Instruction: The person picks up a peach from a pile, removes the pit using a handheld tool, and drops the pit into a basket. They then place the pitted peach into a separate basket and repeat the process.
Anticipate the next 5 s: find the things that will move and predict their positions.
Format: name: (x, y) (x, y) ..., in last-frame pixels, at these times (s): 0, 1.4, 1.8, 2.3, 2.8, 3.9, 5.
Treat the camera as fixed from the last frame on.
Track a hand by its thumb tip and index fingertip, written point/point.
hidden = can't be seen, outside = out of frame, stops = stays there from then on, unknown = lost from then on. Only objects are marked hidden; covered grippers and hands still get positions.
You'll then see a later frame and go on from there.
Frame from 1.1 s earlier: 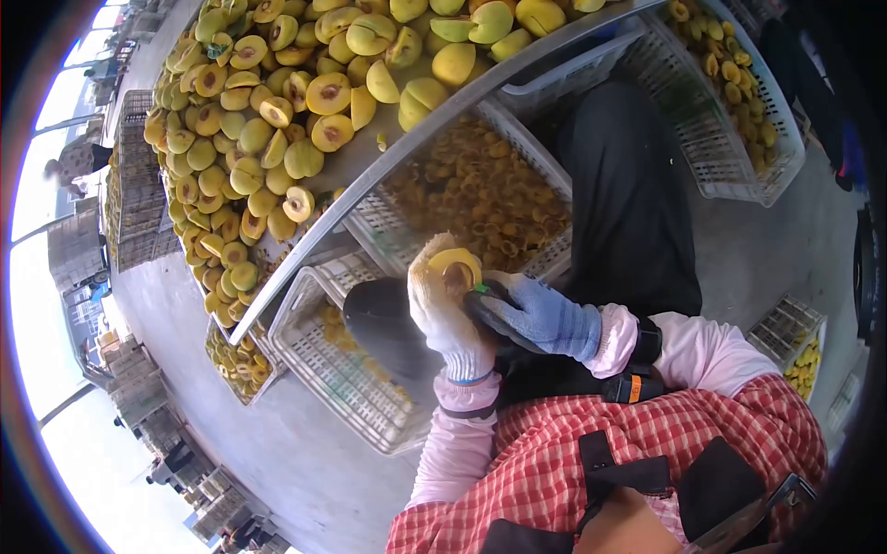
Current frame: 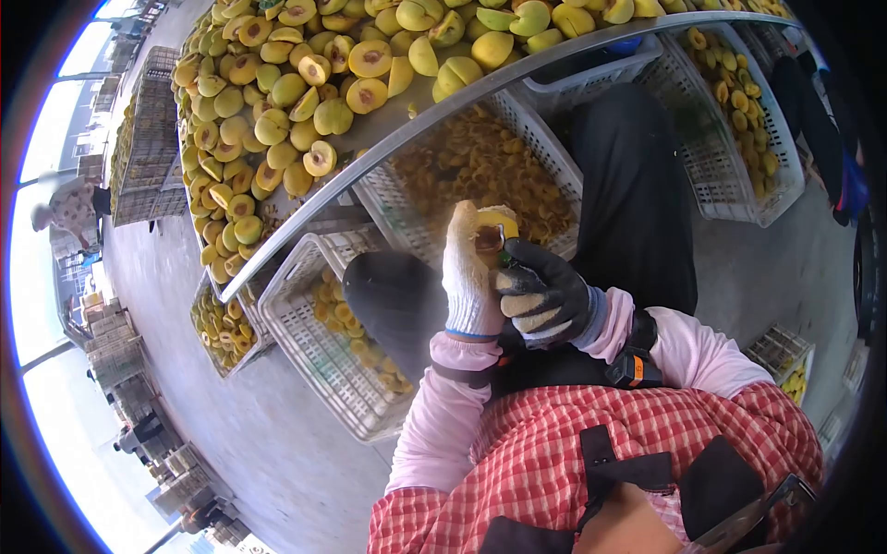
green-handled pitting tool: (504, 255) (503, 231) (494, 205) (473, 239) (489, 266) (476, 237) (467, 252)
yellow peach half: (493, 229) (308, 312) hidden hidden hidden hidden hidden
yellow peach half: (320, 158) (320, 158) (330, 141) (447, 226) (470, 247) hidden hidden
yellow peach half: (298, 179) (298, 179) (298, 179) (298, 179) (298, 179) (297, 174) (454, 235)
left hand: (461, 213)/(496, 213) (314, 296)/(297, 304) (344, 136)/(315, 130) (421, 215)/(428, 199) (431, 236)/(452, 222) (298, 176)/(278, 195) (427, 221)/(438, 204)
right hand: (510, 246)/(531, 282) (512, 227)/(508, 258) (502, 212)/(495, 240) (473, 252)/(469, 237) (483, 285)/(478, 266) (491, 231)/(484, 267) (471, 257)/(471, 292)

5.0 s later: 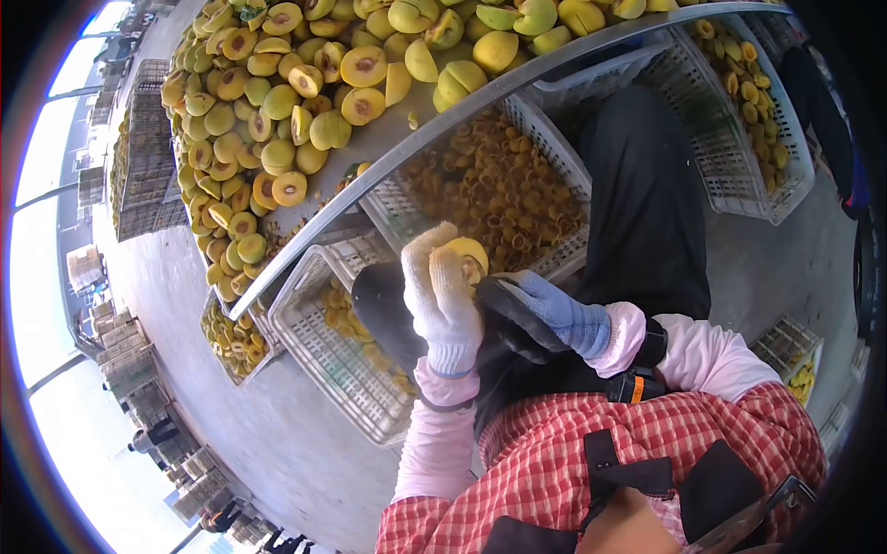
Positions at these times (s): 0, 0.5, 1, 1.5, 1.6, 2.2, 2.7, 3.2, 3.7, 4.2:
green-handled pitting tool: (478, 280) (500, 242) (504, 290) (520, 295) (519, 293) (520, 296) (505, 264) (500, 223) (485, 283) (496, 289)
yellow peach half: (464, 260) (486, 305) (483, 274) (503, 278) (501, 275) (518, 275) hidden hidden hidden hidden
yellow peach half: (290, 188) (290, 188) (290, 188) (290, 188) (290, 188) (290, 188) (290, 188) (328, 189) (467, 263) (494, 271)
left hand: (436, 253)/(446, 231) (458, 264)/(470, 249) (444, 264)/(469, 241) (469, 264)/(490, 246) (466, 265)/(482, 243) (502, 261)/(518, 250) (318, 275)/(310, 279) (347, 181)/(330, 183) (435, 250)/(460, 232) (472, 252)/(481, 249)
right hand: (482, 287)/(483, 320) (494, 272)/(501, 240) (504, 315)/(499, 282) (512, 307)/(507, 327) (515, 305)/(505, 312) (534, 295)/(544, 344) (515, 262)/(521, 307) (501, 235)/(496, 263) (484, 303)/(475, 276) (509, 290)/(521, 329)

